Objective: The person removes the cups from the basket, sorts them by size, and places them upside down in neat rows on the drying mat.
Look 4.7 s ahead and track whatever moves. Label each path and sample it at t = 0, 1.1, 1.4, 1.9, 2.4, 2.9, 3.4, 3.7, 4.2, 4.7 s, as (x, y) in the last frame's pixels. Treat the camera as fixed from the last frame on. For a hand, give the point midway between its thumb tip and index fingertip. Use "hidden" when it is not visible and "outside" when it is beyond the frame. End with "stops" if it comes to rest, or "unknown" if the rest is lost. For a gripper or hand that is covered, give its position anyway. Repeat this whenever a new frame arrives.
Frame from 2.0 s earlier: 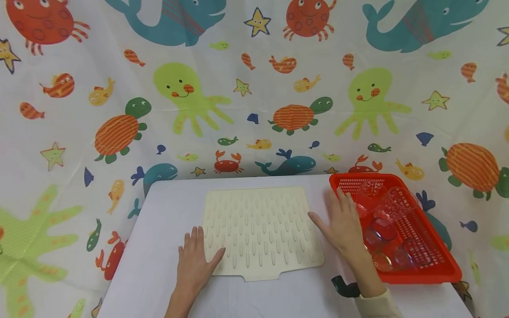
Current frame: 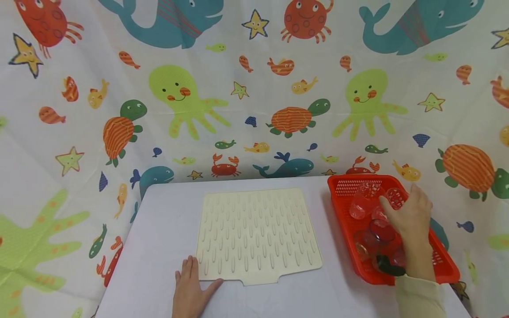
large clear cup: (389, 206) (389, 206) (389, 206) (390, 206) (391, 206) (394, 206) (403, 201) (406, 198) (405, 194) (388, 188)
right hand: (396, 194) (402, 204) (396, 204) (396, 203) (400, 203) (404, 201) (412, 196) (414, 192) (412, 187) (393, 184)

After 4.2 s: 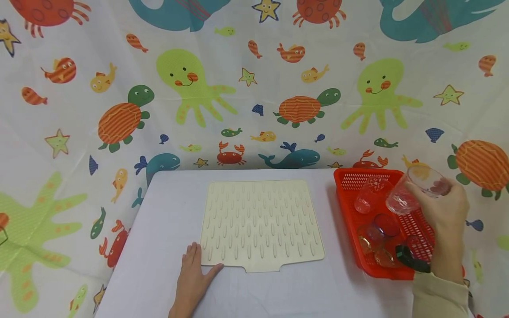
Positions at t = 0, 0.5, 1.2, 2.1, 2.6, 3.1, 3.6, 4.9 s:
large clear cup: (414, 190) (398, 184) (358, 190) (318, 204) (304, 210) (298, 213) (290, 216) (275, 236)
left hand: (204, 257) (204, 257) (205, 257) (205, 256) (205, 256) (212, 248) (243, 230) (271, 236)
right hand: (422, 183) (402, 180) (363, 184) (317, 203) (301, 210) (294, 213) (285, 217) (269, 236)

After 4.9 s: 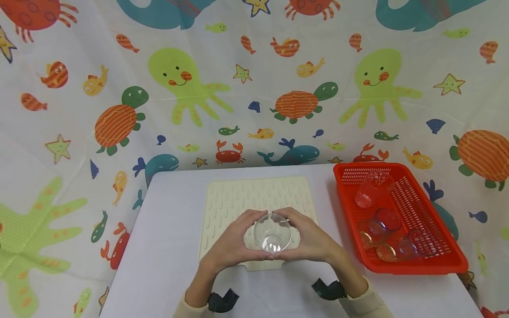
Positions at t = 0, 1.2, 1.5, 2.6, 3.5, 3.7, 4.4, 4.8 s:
large clear cup: (273, 235) (269, 224) (263, 223) (261, 232) (262, 231) (259, 226) (243, 205) (234, 192)
left hand: (268, 235) (264, 224) (258, 223) (240, 245) (214, 259) (208, 261) (199, 260) (200, 260)
right hand: (267, 235) (257, 242) (260, 240) (276, 225) (256, 220) (252, 214) (235, 196) (226, 182)

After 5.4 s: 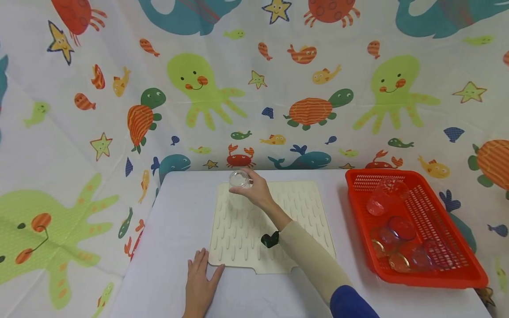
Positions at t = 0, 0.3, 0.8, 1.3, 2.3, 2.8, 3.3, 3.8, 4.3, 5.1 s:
left hand: (210, 261) (210, 261) (210, 261) (211, 261) (210, 261) (210, 260) (210, 261) (210, 261) (208, 238) (212, 255)
right hand: (230, 179) (228, 179) (226, 179) (226, 178) (227, 176) (231, 172) (231, 170) (239, 168) (258, 155) (314, 163)

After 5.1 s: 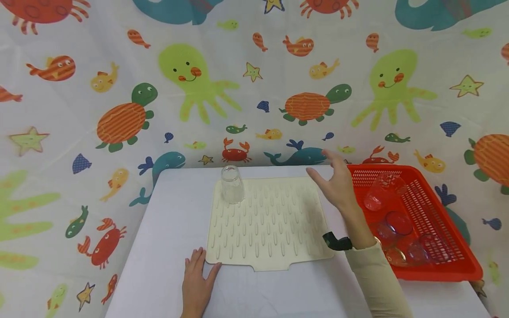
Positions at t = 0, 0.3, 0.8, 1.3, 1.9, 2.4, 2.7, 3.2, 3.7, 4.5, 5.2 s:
large pink translucent cup: (383, 192) (383, 192) (383, 192) (383, 192) (383, 192) (383, 186) (383, 188) (383, 195) (384, 195) (390, 181) (382, 178)
right hand: (312, 160) (331, 159) (365, 161) (385, 161) (393, 168) (390, 175) (390, 180) (391, 188) (391, 188) (397, 171) (388, 165)

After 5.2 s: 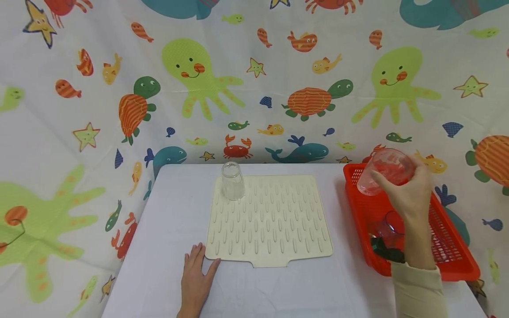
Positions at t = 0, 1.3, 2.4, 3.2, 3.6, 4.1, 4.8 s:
large pink translucent cup: (383, 172) (340, 185) (323, 195) (312, 198) (302, 202) (294, 212) (291, 220)
left hand: (206, 255) (210, 253) (209, 252) (235, 225) (264, 215) (279, 216) (284, 222)
right hand: (389, 161) (337, 181) (318, 194) (306, 198) (295, 204) (287, 214) (283, 223)

